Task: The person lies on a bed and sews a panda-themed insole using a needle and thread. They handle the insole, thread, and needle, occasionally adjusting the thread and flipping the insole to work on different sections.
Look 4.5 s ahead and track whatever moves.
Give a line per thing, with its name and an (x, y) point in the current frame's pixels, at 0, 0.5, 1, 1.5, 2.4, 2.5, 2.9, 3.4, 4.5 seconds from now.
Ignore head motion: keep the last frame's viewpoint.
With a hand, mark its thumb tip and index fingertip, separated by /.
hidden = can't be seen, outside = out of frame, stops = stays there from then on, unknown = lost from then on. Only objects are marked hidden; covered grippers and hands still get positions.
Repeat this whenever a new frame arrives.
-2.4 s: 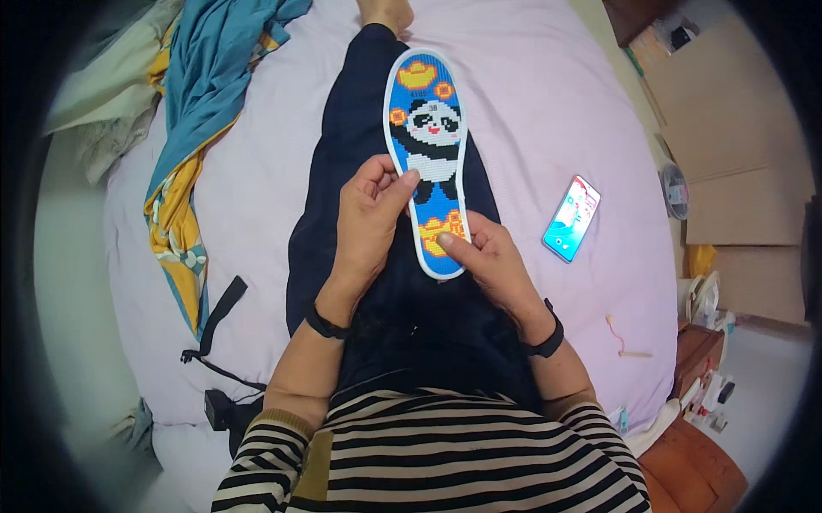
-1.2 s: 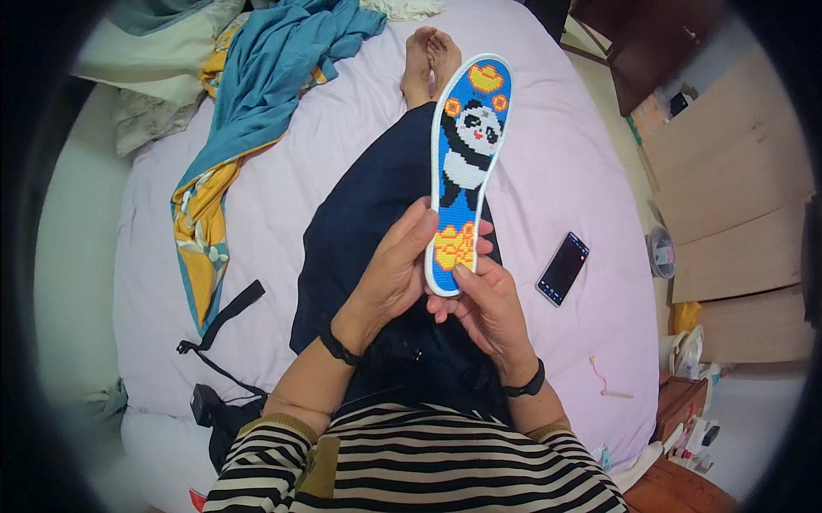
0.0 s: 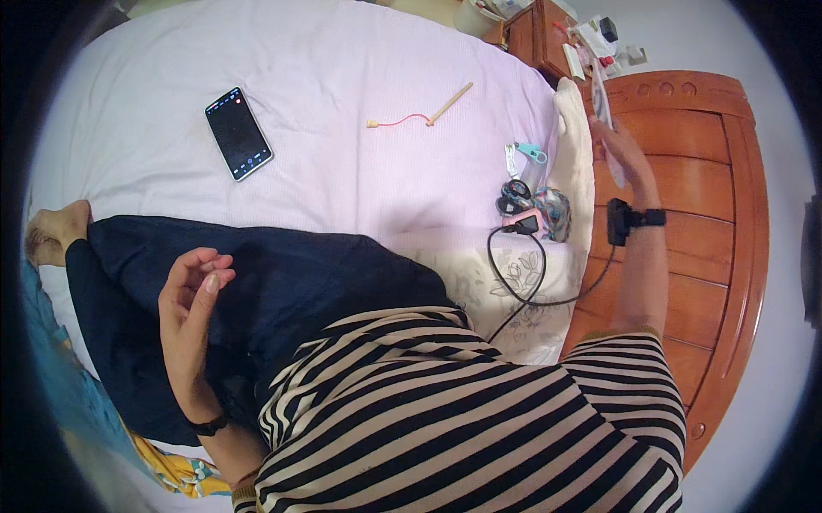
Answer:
blue panda insole: (606, 126) (526, 119) stops
blue panda insole: hidden hidden hidden hidden hidden hidden hidden (57, 196) (91, 421)
braided multicolored thread bundle: (554, 213) (552, 215) (645, 213) (691, 202) (537, 180) stops
left hand: (215, 274)/(216, 253) (203, 265)/(209, 249) (190, 269)/(201, 253) (175, 272)/(187, 256) (140, 314)/(153, 288) (126, 318)/(137, 293) (125, 331)/(131, 311) (137, 322)/(144, 306) (141, 326)/(147, 314)
right hand: (589, 118)/(595, 121) (566, 200)/(570, 205) (690, 184)/(684, 181) (793, 204)/(786, 201) unknown

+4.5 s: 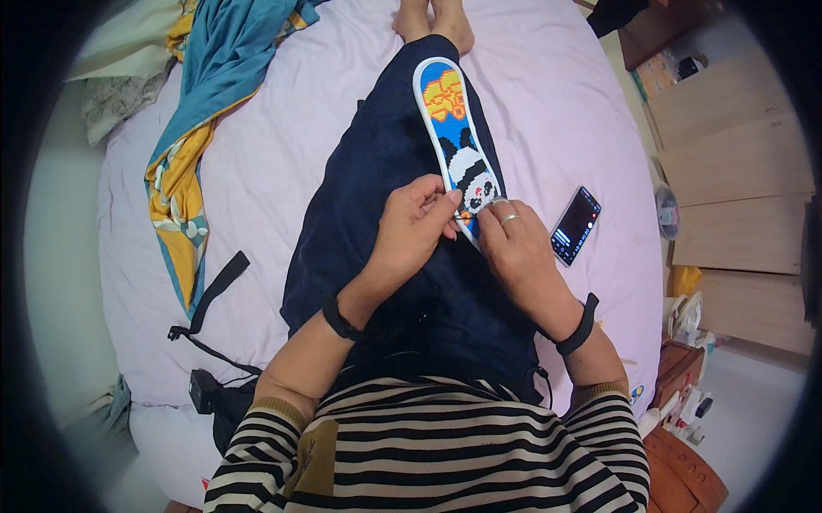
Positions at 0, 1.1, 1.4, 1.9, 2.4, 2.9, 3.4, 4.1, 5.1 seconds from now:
blue panda insole: (457, 147) (500, 242) (521, 262) (525, 245) (508, 245) (485, 222) (477, 231) (412, 207) (387, 194)
sewing needle: hidden hidden (495, 217) (500, 204) (493, 200) (512, 206) (581, 188) (653, 201) (683, 228)
black sewing thread: hidden hidden (485, 226) (446, 231) (440, 218) (481, 246) (517, 214) (538, 203) (561, 176)
left hand: (458, 193)/(466, 199) (432, 194)/(456, 199) (451, 216)/(465, 235) (482, 233)/(476, 235) (465, 216)/(476, 227) (457, 210)/(450, 197) (460, 206)/(479, 219) (415, 183)/(437, 188) (380, 169)/(413, 170)
right hand: (486, 234)/(485, 216) (528, 194)/(520, 173) (502, 205)/(521, 185) (500, 217)/(508, 205) (497, 214)/(500, 203) (509, 212)/(508, 201) (577, 196)/(568, 187) (655, 223)/(655, 205) (682, 244)/(681, 230)

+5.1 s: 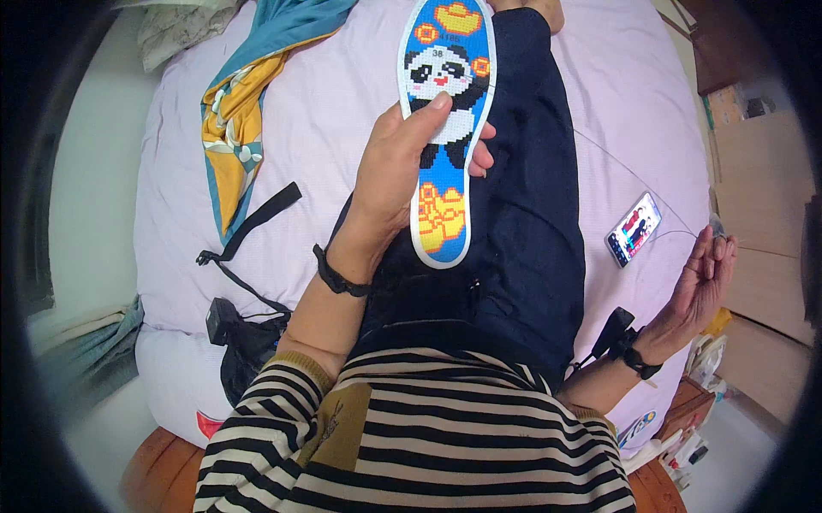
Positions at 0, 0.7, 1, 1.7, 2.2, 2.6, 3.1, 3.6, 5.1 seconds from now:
blue panda insole: (444, 126) (404, 115) (381, 106) (376, 102) (381, 106) (421, 103) (584, 420) (501, 240) (529, 278)
sewing needle: (728, 236) hidden hidden (523, 384) (574, 360) hidden hidden hidden (540, 195)
black sewing thread: (616, 160) hidden hidden (448, 229) (479, 223) (620, 271) hidden hidden (553, 254)
left hand: (441, 95)/(473, 107) (390, 81)/(424, 81) (362, 79)/(400, 74) (361, 80)/(400, 70) (370, 81)/(405, 78) (400, 69)/(432, 80) (476, 415)/(575, 326) (519, 281)/(530, 230) (537, 275)/(530, 289)
right hand: (726, 252)/(727, 238) (720, 361)/(728, 330) (580, 413)/(570, 418) (534, 383)/(520, 384) (587, 365)/(578, 364) (692, 404)/(693, 387) (769, 99)/(760, 111) (667, 292)/(639, 267) (552, 196)/(542, 197)

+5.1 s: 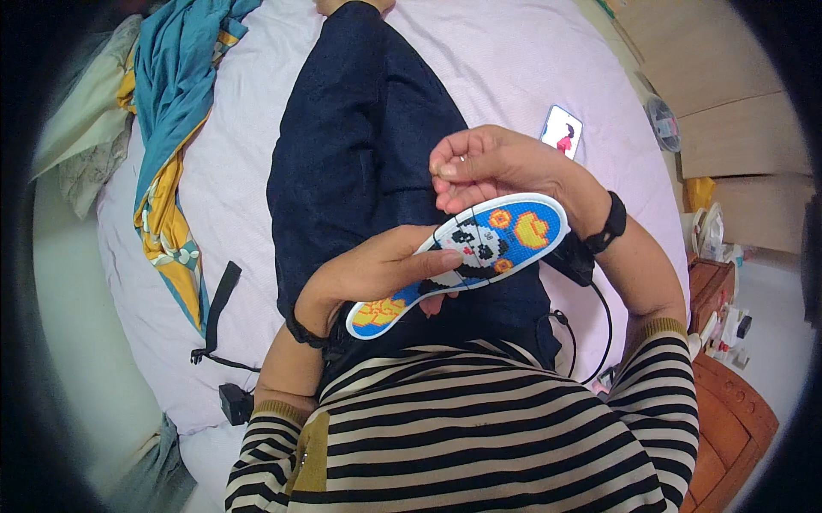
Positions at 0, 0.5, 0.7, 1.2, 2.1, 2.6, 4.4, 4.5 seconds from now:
blue panda insole: (665, 333) (665, 333) (665, 333) (665, 333) (665, 333) (665, 333) (695, 308) (697, 299)
blue panda insole: (460, 259) (447, 236) (445, 231) (450, 233) (390, 167) (540, 183) (628, 413) (628, 413)
sewing needle: (433, 173) hidden hidden hidden (515, 187) hidden hidden hidden
black sewing thread: (473, 224) (458, 203) (456, 191) (473, 193) (370, 127) hidden hidden hidden
left hand: (462, 255)/(470, 268) (447, 227)/(461, 254) (443, 218)/(459, 249) (448, 223)/(464, 246) (397, 181)/(408, 170) (547, 185)/(549, 196) outside outside
right hand: (444, 168)/(436, 174) (461, 184)/(430, 177) (473, 180)/(449, 171) (463, 207)/(458, 179) (517, 188)/(510, 184) (590, 269)/(585, 255) (707, 307)/(706, 306) (711, 299)/(710, 297)

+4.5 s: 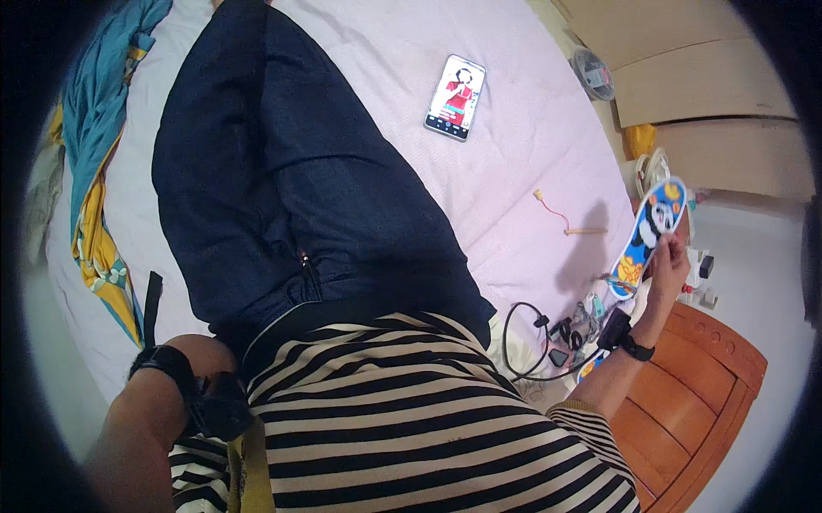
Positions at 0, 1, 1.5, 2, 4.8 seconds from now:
blue panda insole: (647, 239) (297, 74) (260, 93) (263, 88) (264, 122)
braided multicolored thread bundle: (591, 315) (446, 204) (413, 158) (539, 206) (541, 234)
sewing needle: hidden (415, 94) hidden hidden (368, 98)
left hand: outside (306, 109)/(328, 109) (266, 132)/(288, 128) (265, 133)/(294, 121) (97, 289)/(64, 156)
right hand: (664, 237)/(662, 236) (420, 92)/(413, 94) (416, 145)/(415, 148) (582, 177)/(579, 177) (373, 100)/(368, 96)

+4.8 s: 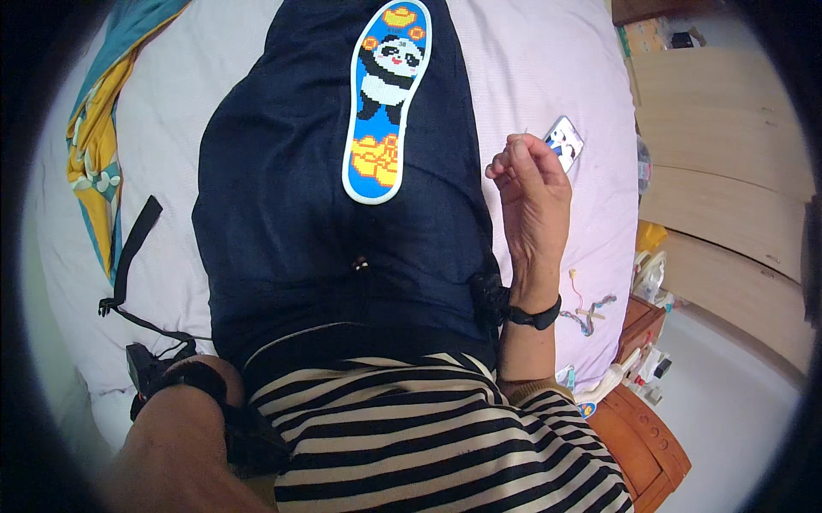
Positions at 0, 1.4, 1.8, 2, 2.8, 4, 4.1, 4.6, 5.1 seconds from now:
braided multicolored thread bundle: (584, 317) (584, 317) (584, 317) (584, 317) (584, 317) (568, 329) (562, 325) (602, 376) (600, 371)
sewing needle: (512, 139) (507, 143) (475, 132) (485, 135) (503, 159) hidden hidden hidden hidden
right hand: (519, 146)/(510, 134) (505, 153)/(494, 145) (477, 150)/(464, 139) (483, 153)/(471, 143) (504, 176)/(490, 167) (516, 328)/(519, 330) (511, 326)/(515, 328) (536, 295)/(545, 294) (541, 310)/(547, 305)

